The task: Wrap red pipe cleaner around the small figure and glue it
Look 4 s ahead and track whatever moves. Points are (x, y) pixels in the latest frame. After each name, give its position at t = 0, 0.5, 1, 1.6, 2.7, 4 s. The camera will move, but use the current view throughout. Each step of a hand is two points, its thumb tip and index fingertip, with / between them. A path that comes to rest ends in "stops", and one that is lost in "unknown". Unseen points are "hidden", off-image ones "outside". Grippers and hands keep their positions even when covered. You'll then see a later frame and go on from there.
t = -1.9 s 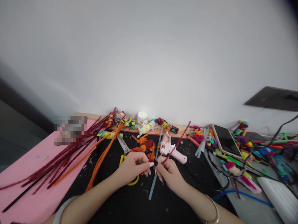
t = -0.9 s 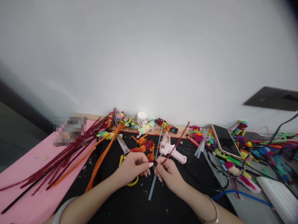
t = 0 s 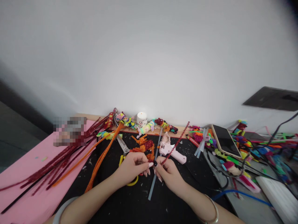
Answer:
red pipe cleaner with small figure: (169, 156) (168, 156) (168, 156) (169, 157) (164, 155) (160, 154)
left hand: (153, 164)/(147, 169) (153, 163)/(148, 169) (152, 164)/(148, 169) (154, 166)/(153, 164) (153, 163)/(152, 159) (154, 166)/(152, 165)
right hand: (154, 163)/(158, 173) (154, 163)/(158, 173) (154, 163)/(158, 173) (156, 160)/(160, 170) (157, 158)/(158, 165) (157, 157)/(158, 167)

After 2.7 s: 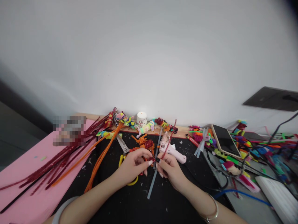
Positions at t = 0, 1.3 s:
left hand: (153, 162)/(152, 158) (154, 166)/(152, 165)

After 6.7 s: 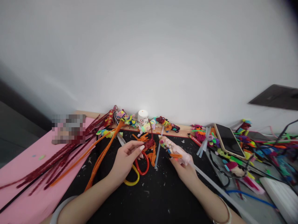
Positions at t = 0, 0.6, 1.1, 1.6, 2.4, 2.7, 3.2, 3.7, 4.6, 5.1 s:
red pipe cleaner with small figure: (153, 141) (154, 141) (171, 158) (174, 161) (177, 166) (178, 166) (177, 166) (177, 164) (178, 167) (179, 168)
left hand: (144, 147)/(144, 145) (145, 150)/(145, 148) (155, 169)/(157, 169) (155, 166)/(153, 164) (154, 162)/(151, 158) (154, 162)/(151, 158) (154, 162)/(152, 157) (154, 162)/(153, 157) (155, 163)/(154, 159) (155, 164)/(154, 160)

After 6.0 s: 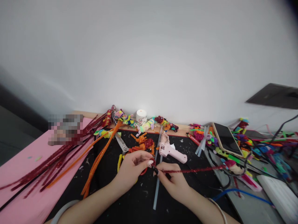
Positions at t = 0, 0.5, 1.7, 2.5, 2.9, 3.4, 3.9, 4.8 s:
red pipe cleaner with small figure: (179, 171) (181, 173) (169, 154) (167, 153) (168, 157) (169, 156) (171, 157) (173, 158)
right hand: (157, 169)/(155, 178) (156, 170)/(155, 180) (162, 160)/(162, 168) (159, 162)/(162, 171) (157, 163)/(158, 172) (157, 163)/(157, 171) (156, 163)/(153, 170) (155, 163)/(153, 168)

